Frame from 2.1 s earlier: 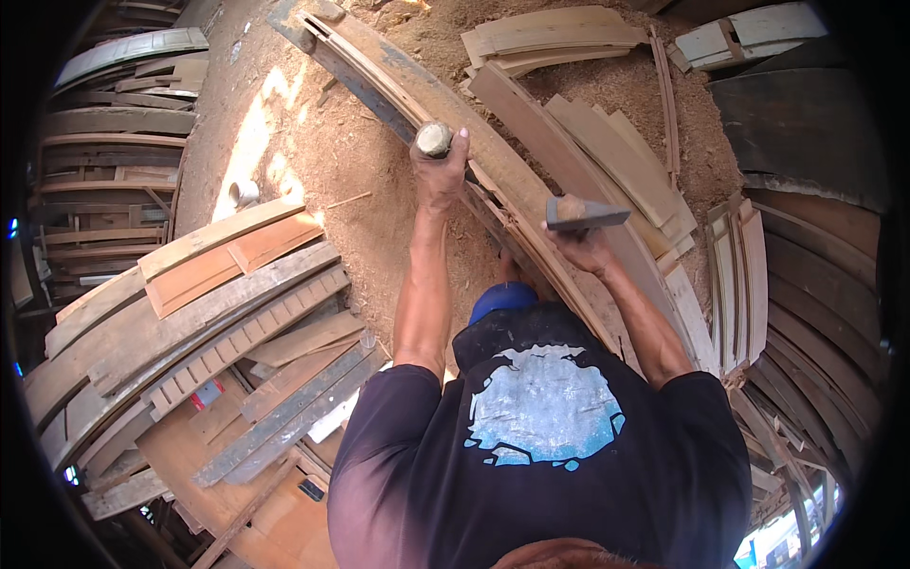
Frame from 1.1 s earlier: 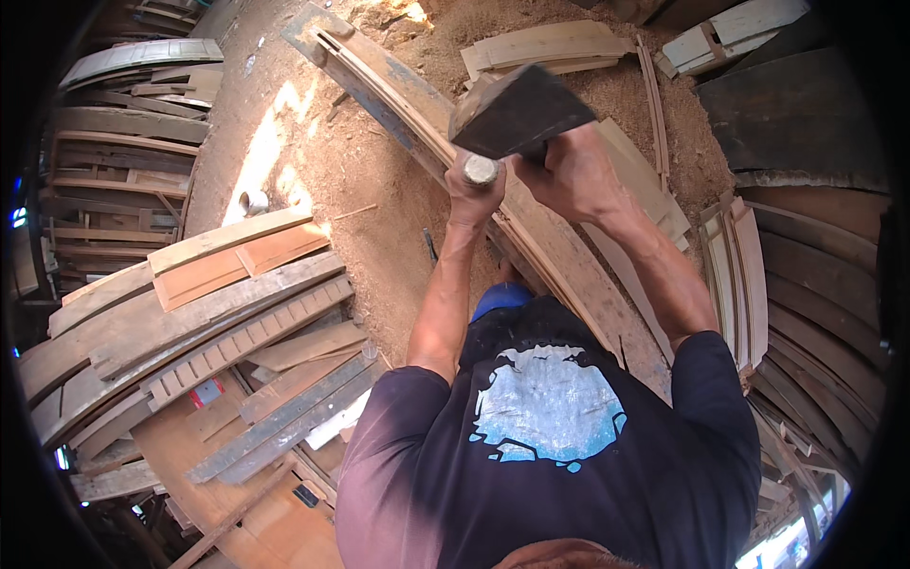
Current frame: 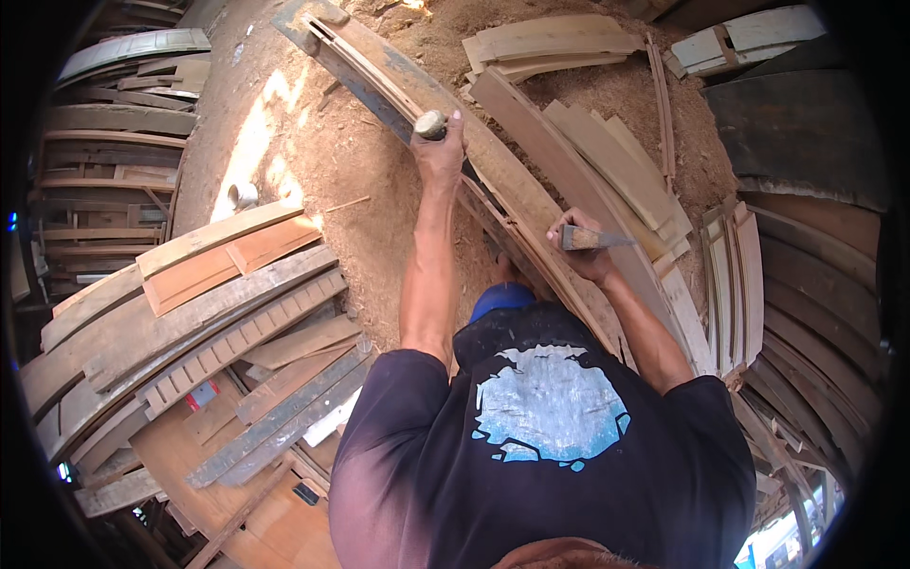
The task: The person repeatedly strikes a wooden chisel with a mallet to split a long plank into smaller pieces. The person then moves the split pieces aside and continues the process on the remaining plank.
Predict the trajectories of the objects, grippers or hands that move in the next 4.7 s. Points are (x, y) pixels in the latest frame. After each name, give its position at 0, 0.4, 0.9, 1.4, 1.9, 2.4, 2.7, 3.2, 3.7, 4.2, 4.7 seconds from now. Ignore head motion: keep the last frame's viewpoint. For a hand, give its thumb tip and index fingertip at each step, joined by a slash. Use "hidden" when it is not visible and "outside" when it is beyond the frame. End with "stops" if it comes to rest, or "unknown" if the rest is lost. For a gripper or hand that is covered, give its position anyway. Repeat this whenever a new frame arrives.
chisel with dark round handle: (438, 138) (461, 183) (448, 178) (482, 190) (535, 255) (565, 284) (605, 259) (603, 232) (637, 134) stops
axe-like mallet with dark metal head: (589, 240) (592, 217) (644, 209) (628, 178) (586, 208) (649, 249) (632, 237) (635, 219) (624, 256) (599, 404) (560, 424)
long grooved plank with mortise slots: (498, 211) (498, 211) (498, 211) (498, 211) (498, 211) (498, 211) (498, 211) (515, 225) (553, 235) (553, 289) (511, 325)
left hand: (457, 118)/(446, 115) (472, 160)/(455, 151) (474, 163)/(463, 164) (506, 179)/(496, 173) (559, 250)/(563, 232) (591, 312)/(606, 302) (630, 330)/(651, 330) (492, 216)/(507, 203) (517, 217)/(520, 199) (515, 235)/(496, 226) (498, 291)/(484, 300)
right hand: (550, 233)/(564, 232) (556, 231)/(559, 223) (579, 219)/(589, 213) (560, 191)/(564, 179) (561, 245)/(562, 227) (615, 272)/(622, 267) (613, 258)/(607, 249) (618, 207)/(621, 214) (606, 232)/(601, 237) (594, 384)/(595, 381) (544, 416)/(552, 411)

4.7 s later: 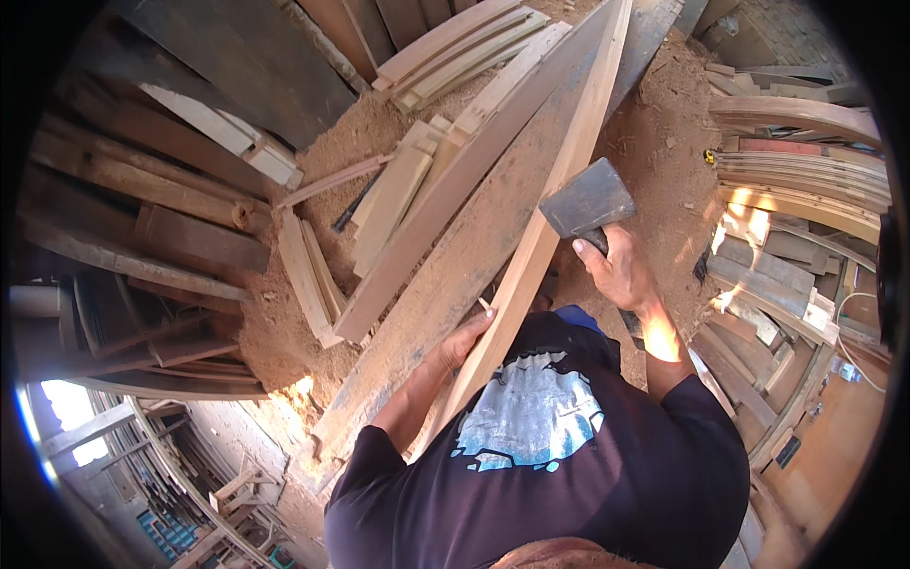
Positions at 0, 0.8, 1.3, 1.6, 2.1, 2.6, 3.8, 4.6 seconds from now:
axe-like mallet with dark metal head: (591, 216) (528, 249) (513, 251) (521, 221) (539, 226) (541, 243) (547, 220) (484, 201)
long grooved plank with mortise slots: (515, 292) (484, 301) (491, 287) (498, 280) (492, 259) (486, 295) (481, 284) (482, 282)
left hand: (493, 307)/(516, 313) (465, 292)/(497, 295) (468, 293)/(500, 300) (468, 296)/(496, 306) (472, 306)/(458, 276) (463, 348)/(458, 320) (450, 312)/(447, 301) (448, 324)/(416, 308)
right hand: (580, 241)/(583, 229) (520, 270)/(527, 255) (516, 269)/(521, 250) (524, 243)/(533, 230) (522, 216)/(521, 216) (533, 219)/(533, 217) (543, 204)/(543, 199) (491, 220)/(493, 209)

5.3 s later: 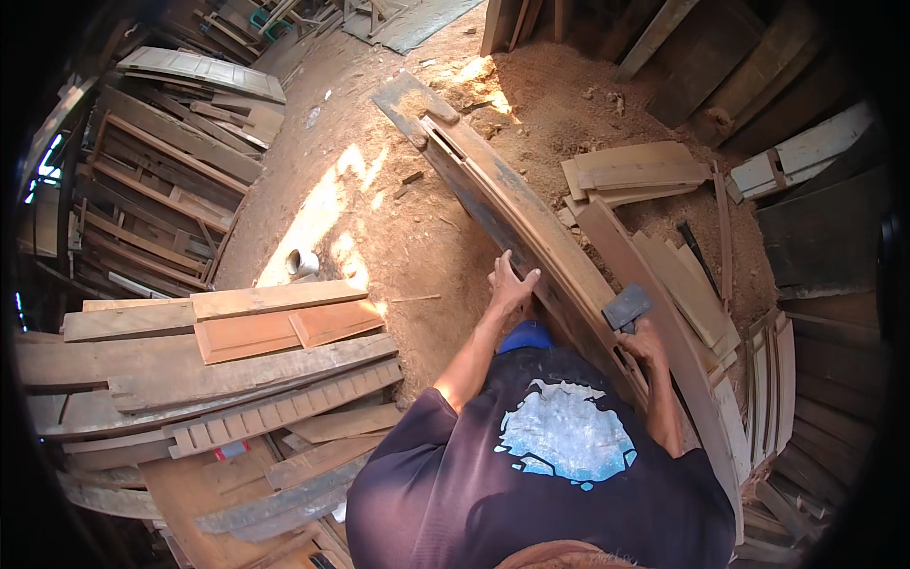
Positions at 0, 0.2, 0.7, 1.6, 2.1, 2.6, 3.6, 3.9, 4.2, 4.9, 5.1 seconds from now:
axe-like mallet with dark metal head: (627, 316) (607, 297) (585, 270) (579, 266) (580, 270) (580, 280) (575, 271) stops
long grooved plank with mortise slots: (614, 356) (614, 356) (614, 356) (614, 356) (586, 333) (594, 352) (604, 373) (612, 378) (607, 363) (589, 294) (589, 294)
left hand: (538, 275)/(507, 250) (498, 231)/(472, 222) (455, 192)/(456, 168) (464, 191)/(462, 199) (478, 178)/(452, 178) (483, 186)/(460, 183) (498, 216)/(477, 205) (502, 217)/(479, 209) (498, 212)/(477, 209) (404, 102)/(402, 132) (454, 123)/(470, 163)
right hand: (623, 340)/(631, 326) (604, 319)/(611, 306) (580, 284)/(588, 284) (571, 278)/(578, 275) (572, 284)/(578, 285) (578, 297)/(582, 288) (566, 315)/(576, 305) (569, 321)/(578, 318) (564, 288)/(573, 282) (577, 275)/(587, 272) (584, 282)/(593, 279)

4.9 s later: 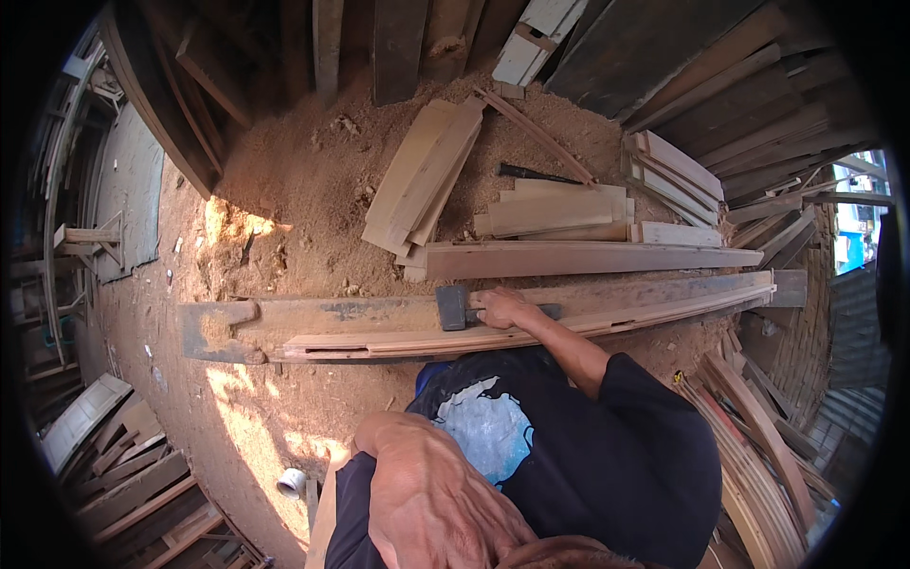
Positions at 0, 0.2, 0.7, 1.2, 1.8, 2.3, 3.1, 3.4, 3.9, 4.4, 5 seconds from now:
axe-like mallet with dark metal head: (468, 310) (466, 310) (472, 301) (479, 301) (480, 295) (471, 298) (499, 275) (563, 294) (535, 304) (504, 286) (471, 287)
long grooved plank with mortise slots: (611, 326) (611, 326) (611, 326) (611, 326) (611, 326) (611, 326) (611, 326) (601, 380) (575, 346) (606, 347) (592, 343)
left hand: outside outside (564, 409)/(587, 343) (377, 348)/(378, 363) (362, 341)/(374, 346) (377, 340)/(380, 345) (484, 340)/(460, 317) (484, 331)/(483, 322) (492, 336)/(493, 330) (493, 332)/(493, 327) (480, 391)/(459, 392)
right hand: (478, 318)/(478, 301) (487, 314)/(488, 299) (492, 302)/(489, 288) (496, 306)/(497, 295) (503, 314)/(498, 288) (499, 315)/(489, 289) (536, 298)/(534, 283) (571, 323)/(575, 315) (539, 333)/(545, 331) (521, 313)/(525, 301) (503, 304)/(504, 288)

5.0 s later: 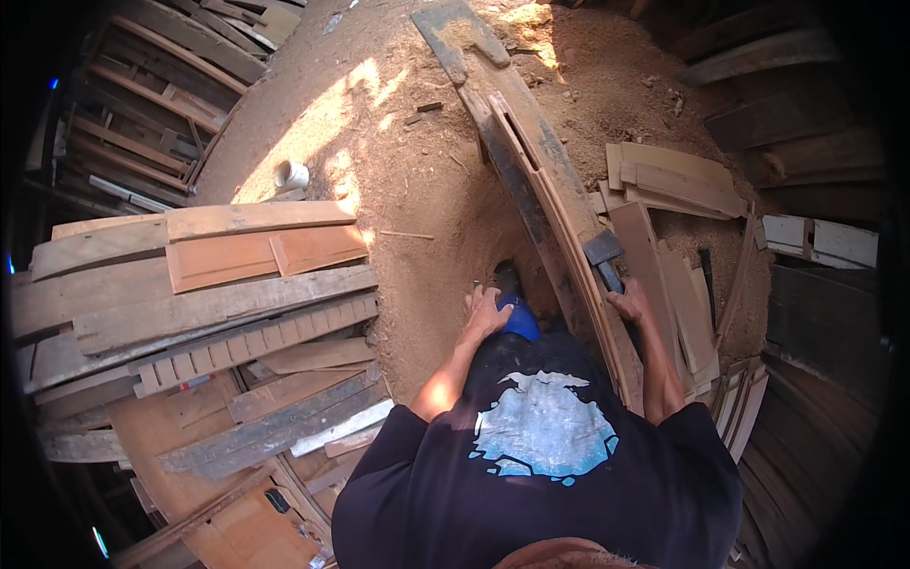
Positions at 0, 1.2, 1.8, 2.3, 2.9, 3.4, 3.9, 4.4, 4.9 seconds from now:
axe-like mallet with dark metal head: (607, 262) (606, 257) (629, 305) (630, 396) (539, 440) (562, 523) (546, 510) (494, 490) (524, 536)
long grooved plank with mortise slots: (626, 387) (626, 387) (626, 387) (628, 413) (624, 417) (629, 445) (634, 453) (643, 500) (643, 534)
left hand: (511, 310)/(498, 291) (479, 334)/(473, 329) (566, 307)/(586, 271) (577, 320)/(605, 319) (591, 335)/(617, 332) (620, 418)/(644, 410) (622, 432)/(644, 414) (634, 523)/(651, 517) (638, 513)/(648, 511)
right hand: (611, 296)/(619, 293) (600, 285)/(615, 268) (620, 328)/(627, 331) (607, 393)/(604, 396) (533, 433)/(522, 429) (545, 515)/(539, 515) (539, 506)/(541, 504) (505, 489)/(495, 482) (504, 517)/(497, 511)

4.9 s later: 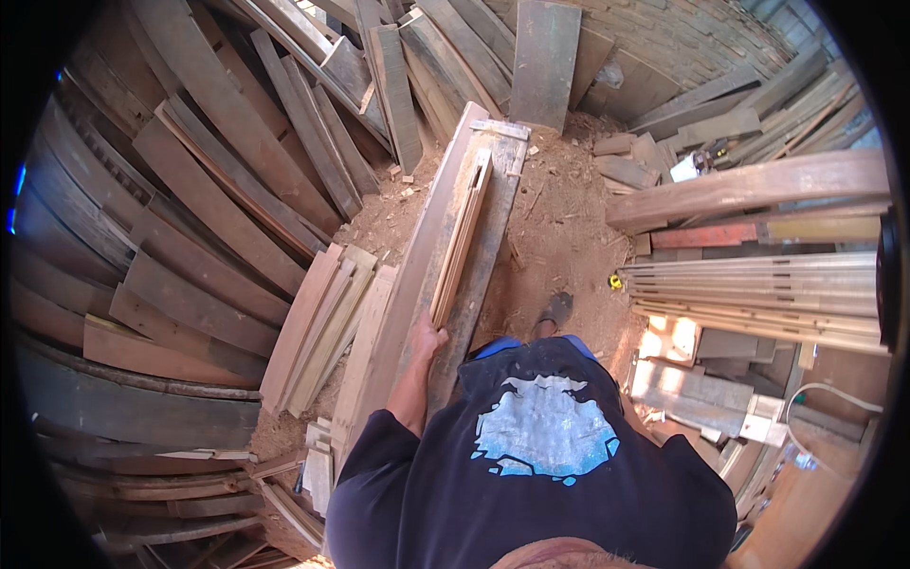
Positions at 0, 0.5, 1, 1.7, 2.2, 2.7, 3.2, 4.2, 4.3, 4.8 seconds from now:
axe-like mallet with dark metal head: (604, 367) (631, 258) (598, 234) (611, 194) (520, 136) (494, 152) (486, 194) stops
long grooved plank with mortise slots: (421, 367) (421, 364) (427, 329) (431, 320) (443, 331) (436, 361) (422, 412) (427, 401) (422, 410) (423, 400)
left hand: (442, 329)/(431, 312) (450, 277)/(442, 277) (483, 191)/(476, 188) (477, 209)/(464, 205) (482, 248)/(472, 235) (487, 241)/(482, 239) (469, 281)/(467, 275) (464, 286)/(475, 287) (467, 287)/(473, 287) (590, 282)/(595, 283)
right hand: (603, 397)/(608, 397) (621, 268)/(630, 267) (597, 249)/(602, 241) (612, 204)/(618, 204) (518, 145)/(521, 145) (494, 164)/(496, 162) (486, 212)/(490, 202) (500, 181)/(488, 179) stops

